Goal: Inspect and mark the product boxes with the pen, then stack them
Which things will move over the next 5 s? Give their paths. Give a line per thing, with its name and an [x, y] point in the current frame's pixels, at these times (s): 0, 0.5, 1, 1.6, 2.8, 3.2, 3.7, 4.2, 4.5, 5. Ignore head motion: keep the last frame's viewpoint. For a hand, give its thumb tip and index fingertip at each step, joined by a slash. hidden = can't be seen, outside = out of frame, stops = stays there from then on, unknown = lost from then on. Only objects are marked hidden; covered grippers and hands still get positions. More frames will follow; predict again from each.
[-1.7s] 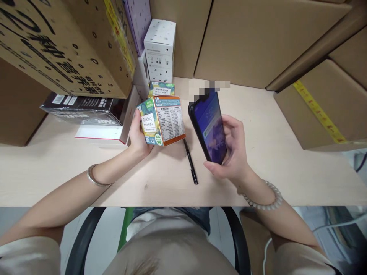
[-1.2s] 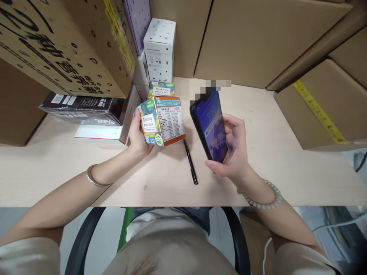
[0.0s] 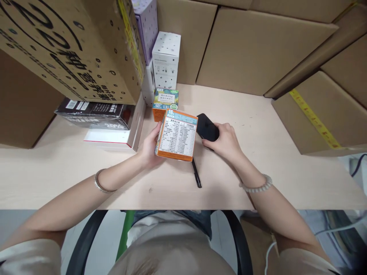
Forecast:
orange and green product box: [177, 135] [176, 131] [174, 92] [163, 82] stops
black smartphone: [207, 128] [203, 137] [203, 137] [203, 137] [203, 137] hidden hidden hidden hidden hidden
patterned cardboard box with yellow tape: [80, 50] [80, 50] [80, 50] [80, 50] [179, 31] [228, 135] [211, 120] [215, 122] [221, 130] [228, 119]
left hand: [163, 118]/[180, 124] [161, 118]/[180, 123] [170, 123]/[186, 136] [186, 139]/[186, 147] unknown
right hand: [203, 141]/[209, 126] [187, 161]/[195, 109] [173, 117]/[187, 63] [153, 95]/[172, 31] [171, 105]/[167, 18] [259, 156]/[244, 122] unknown

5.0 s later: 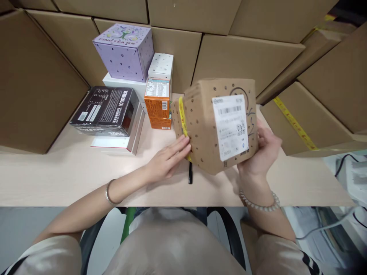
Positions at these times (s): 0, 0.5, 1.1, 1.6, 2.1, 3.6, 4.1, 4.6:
patterned cardboard box with yellow tape: [217, 125] [201, 118] [215, 116] [197, 116] [229, 104] [185, 138] [181, 140] [184, 136]
left hand: [180, 159]/[189, 147] [181, 156]/[196, 158] [185, 167]/[184, 137] [185, 159]/[183, 141] [185, 172]/[183, 135] [163, 175]/[148, 111] [157, 163]/[152, 108] [162, 183]/[150, 116]
right hand: [265, 127]/[247, 117] [234, 120]/[224, 121] [241, 135]/[231, 116] [197, 170]/[203, 151] [214, 162]/[239, 126] [195, 160]/[207, 137] unknown

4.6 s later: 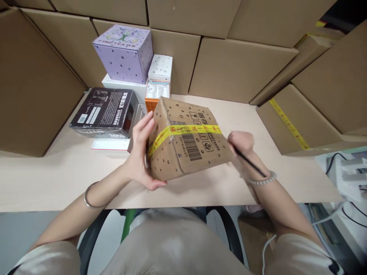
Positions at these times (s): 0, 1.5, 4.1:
patterned cardboard box with yellow tape: [186, 139] [180, 136] [178, 137]
left hand: [164, 185]/[152, 119] [171, 179]/[164, 137] [164, 181]/[145, 134]

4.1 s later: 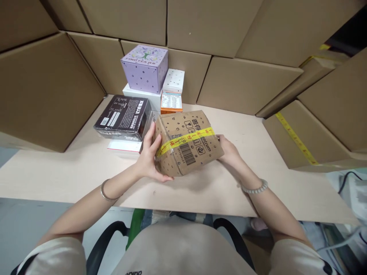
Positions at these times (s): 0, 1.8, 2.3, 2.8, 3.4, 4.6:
black smartphone: hidden [205, 160] [210, 158] [235, 145] [230, 151] hidden
patterned cardboard box with yellow tape: [187, 142] hidden hidden [183, 144] [187, 142] [193, 162]
right hand: [206, 146]/[214, 136] [213, 193]/[211, 143] [208, 197]/[214, 137] [220, 176]/[236, 132] [222, 160]/[236, 147] [231, 155]/[213, 146]

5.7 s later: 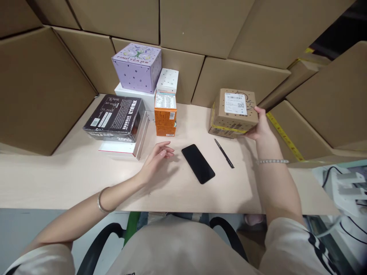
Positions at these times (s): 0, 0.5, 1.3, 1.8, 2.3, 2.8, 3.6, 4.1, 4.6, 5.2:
patterned cardboard box with yellow tape: [233, 112] [221, 111] [223, 107] stops
dark brown BUJI chocolate box: [115, 118] [115, 118] [115, 118] [115, 118] [115, 118] [115, 119] [147, 137] [186, 145] [187, 146] [191, 167]
left hand: [165, 149]/[169, 143] [166, 146]/[169, 142] [166, 146]/[171, 147] [167, 146]/[172, 148] [174, 152]/[174, 150] [169, 155]/[170, 152] unknown
right hand: [250, 107]/[240, 112] [234, 103]/[243, 96] [210, 119]/[222, 105] [212, 120]/[223, 104] [166, 141]/[170, 142] [123, 124]/[137, 142] [169, 146]/[179, 164] [195, 161]/[199, 166] [192, 167]/[192, 152] [204, 152]/[201, 145]

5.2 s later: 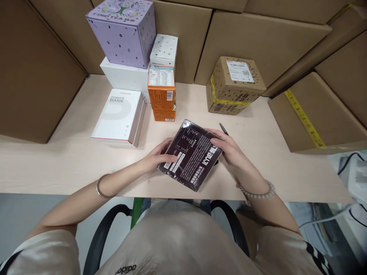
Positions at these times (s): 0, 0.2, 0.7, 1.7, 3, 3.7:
black pen: [224, 130] [224, 130] [224, 130] [224, 130] [230, 141] [219, 135]
dark brown BUJI chocolate box: [190, 155] [194, 147] [189, 141] [191, 139] [184, 145] [184, 145]
left hand: [179, 158]/[182, 142] [167, 140]/[177, 135] [176, 152]/[163, 118] [175, 151]/[169, 121] [167, 135]/[164, 129] [170, 138]/[166, 130]
right hand: [207, 138]/[203, 130] [214, 132]/[209, 132] [204, 144]/[201, 136] [200, 148]/[204, 129] [226, 129]/[224, 124] [189, 142]/[197, 142]

